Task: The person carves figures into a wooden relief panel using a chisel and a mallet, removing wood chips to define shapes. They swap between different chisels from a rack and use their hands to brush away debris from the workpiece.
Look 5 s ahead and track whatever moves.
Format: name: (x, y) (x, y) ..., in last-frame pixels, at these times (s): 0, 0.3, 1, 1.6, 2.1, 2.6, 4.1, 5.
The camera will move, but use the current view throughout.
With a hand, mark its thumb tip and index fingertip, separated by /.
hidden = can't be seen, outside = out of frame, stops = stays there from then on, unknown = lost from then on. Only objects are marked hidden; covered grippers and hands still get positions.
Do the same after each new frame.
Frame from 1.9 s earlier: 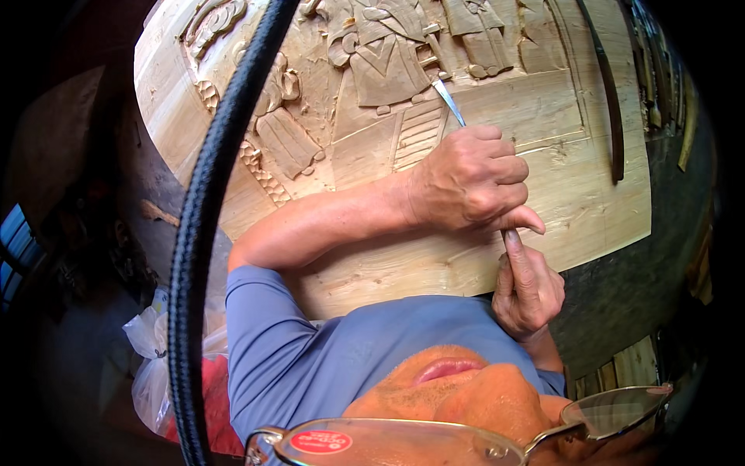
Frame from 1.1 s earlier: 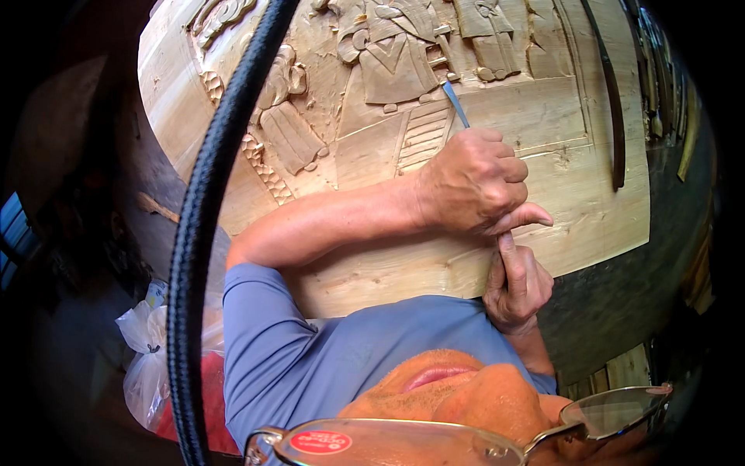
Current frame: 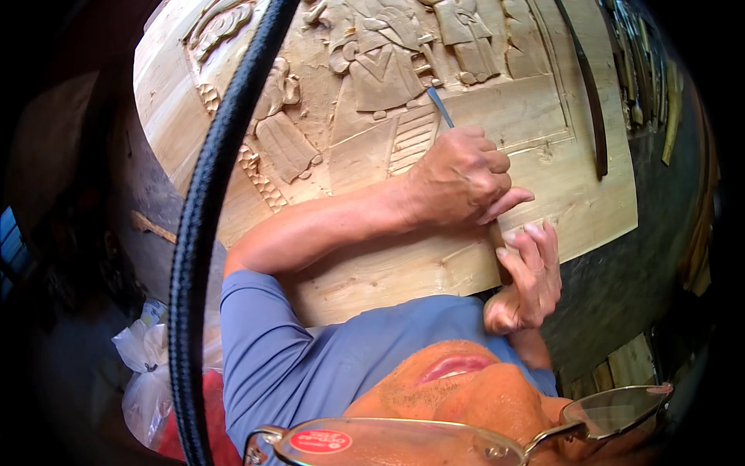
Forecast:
left hand: (519, 197)/(482, 194) (519, 195)/(482, 192) (520, 217)/(477, 199) (524, 214)/(477, 197) (523, 197)/(479, 193) (523, 194)/(478, 192) (519, 233)/(478, 215) (523, 221)/(479, 199)
right hand: (507, 318)/(506, 254) (500, 317)/(497, 249) (488, 242)/(501, 220) (495, 243)/(498, 219) (490, 236)/(496, 217) (508, 315)/(508, 243) (498, 245)/(507, 230) (498, 246)/(502, 224)

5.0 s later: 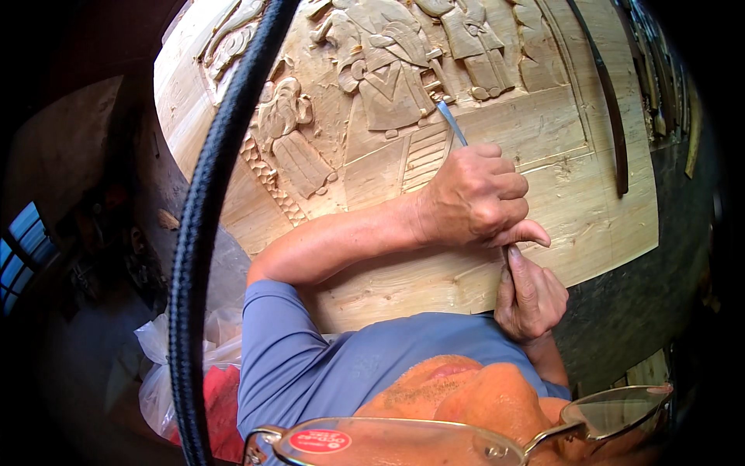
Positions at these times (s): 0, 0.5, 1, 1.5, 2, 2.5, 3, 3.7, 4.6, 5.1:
flat chisel with long brown wooden handle: (494, 204) (490, 199) (494, 191) (502, 204) (490, 201) (490, 201) (488, 199) (495, 197) (530, 186) (581, 207)
left hand: (537, 239)/(491, 216) (537, 223)/(484, 207) (538, 242)/(485, 210) (537, 255)/(498, 221) (539, 243)/(490, 216) (537, 247)/(484, 217) (539, 235)/(484, 213) (533, 263)/(490, 213) (544, 259)/(541, 209) (530, 189)/(533, 144)
right hand: (512, 262)/(514, 242) (512, 258)/(510, 231) (506, 258)/(513, 231) (518, 268)/(519, 241) (507, 270)/(506, 238) (493, 286)/(491, 251) (499, 281)/(491, 240) (506, 273)/(515, 243) (570, 293)/(567, 248) (652, 349)/(645, 267)

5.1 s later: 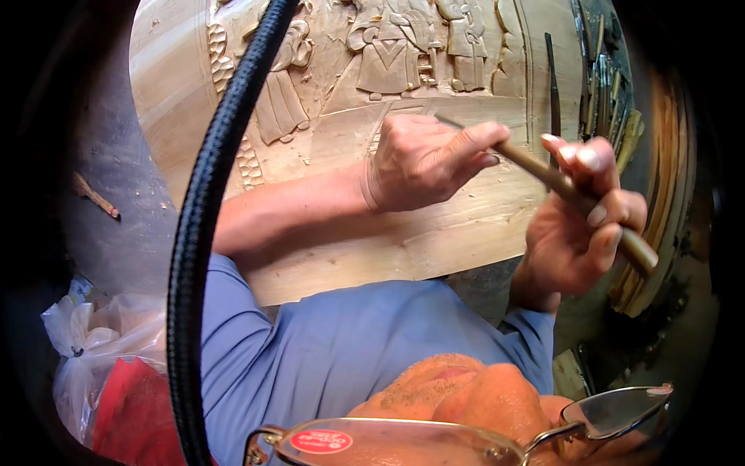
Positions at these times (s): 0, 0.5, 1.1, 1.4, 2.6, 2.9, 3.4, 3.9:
flat chisel with long brown wooden handle: (545, 174) (524, 123) (516, 112) (503, 100) (527, 124) (525, 121) (522, 117) (522, 113)
left hand: (491, 167)/(506, 130) (475, 149)/(488, 77) (470, 147)/(481, 74) (470, 141)/(471, 65) (473, 150)/(486, 81) (476, 144)/(485, 75) stops
right hand: (617, 250)/(596, 209) (675, 235)/(580, 198) (669, 202)/(574, 174) (666, 157)/(562, 145) (665, 214)/(603, 131) (660, 194)/(607, 117) (669, 221)/(586, 172) (673, 206)/(590, 164)

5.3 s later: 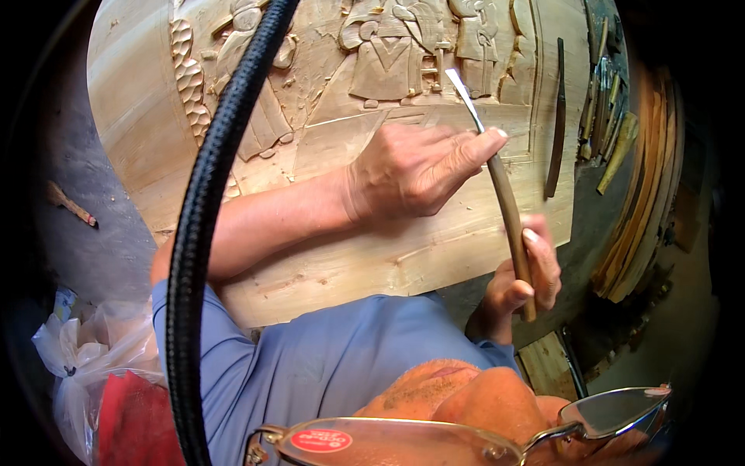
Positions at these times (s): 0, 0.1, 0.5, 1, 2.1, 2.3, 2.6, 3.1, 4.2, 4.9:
flat chisel with long brown wooden handle: (502, 186) (488, 202) (479, 199) (503, 171) (520, 112) (522, 108) (519, 106) (521, 107) (546, 77) (545, 62)
left hand: (469, 160)/(505, 132) (459, 172)/(490, 155) (442, 167)/(468, 157) (472, 157)/(488, 149) (525, 124)/(532, 115) (526, 119)/(530, 109) (523, 114)/(524, 104) (536, 129)/(530, 108) (548, 97)/(581, 79) (545, 79)/(564, 51)
right hand: (527, 295)/(534, 233) (494, 292)/(511, 247) (488, 269)/(503, 234) (546, 214)/(543, 195) (567, 150)/(568, 126) (568, 140)/(568, 117) (564, 134)/(562, 113) (569, 140)/(568, 119) (621, 109)/(609, 90) (623, 75)/(607, 61)

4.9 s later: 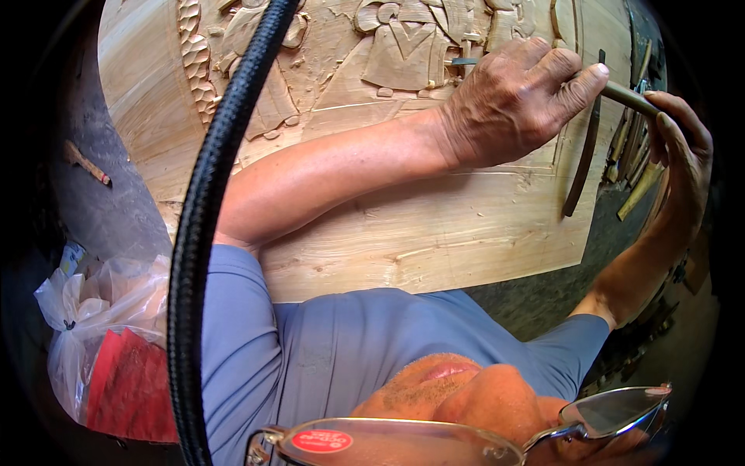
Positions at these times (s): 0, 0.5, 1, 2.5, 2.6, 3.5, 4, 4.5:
flat chisel with long brown wooden handle: (575, 79) (577, 73) (572, 57) (495, 185) (498, 186) (473, 187) (464, 190) (482, 203)
left hand: (570, 99)/(597, 74) (573, 94)/(596, 64) (563, 82)/(583, 46) (471, 168)/(504, 159) (472, 168)/(503, 158) (452, 165)/(472, 154) (466, 168)/(487, 155) (466, 204)/(491, 199)
right hand: (657, 111)/(643, 91) (661, 97)/(645, 76) (651, 77)/(635, 58) (507, 253)/(522, 243) (503, 255)/(517, 247) (473, 250)/(481, 246) (456, 255)/(456, 244) (469, 265)/(492, 252)

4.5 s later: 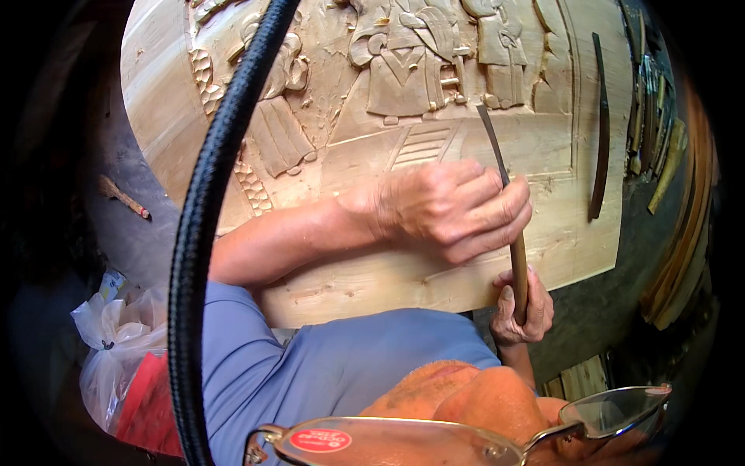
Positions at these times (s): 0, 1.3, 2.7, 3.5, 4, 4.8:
flat chisel with long brown wooden handle: (512, 210) (481, 203) (473, 206) stops
left hand: (495, 211)/(519, 201) (455, 164)/(474, 156) (446, 166)/(466, 160) (442, 162)/(465, 149) (443, 161)/(462, 148) (446, 173)/(473, 159)
right hand: (507, 283)/(530, 265) (483, 279)/(503, 256) (478, 269)/(491, 256) (481, 279)/(492, 260) (476, 262)/(484, 247) (476, 266)/(489, 254)

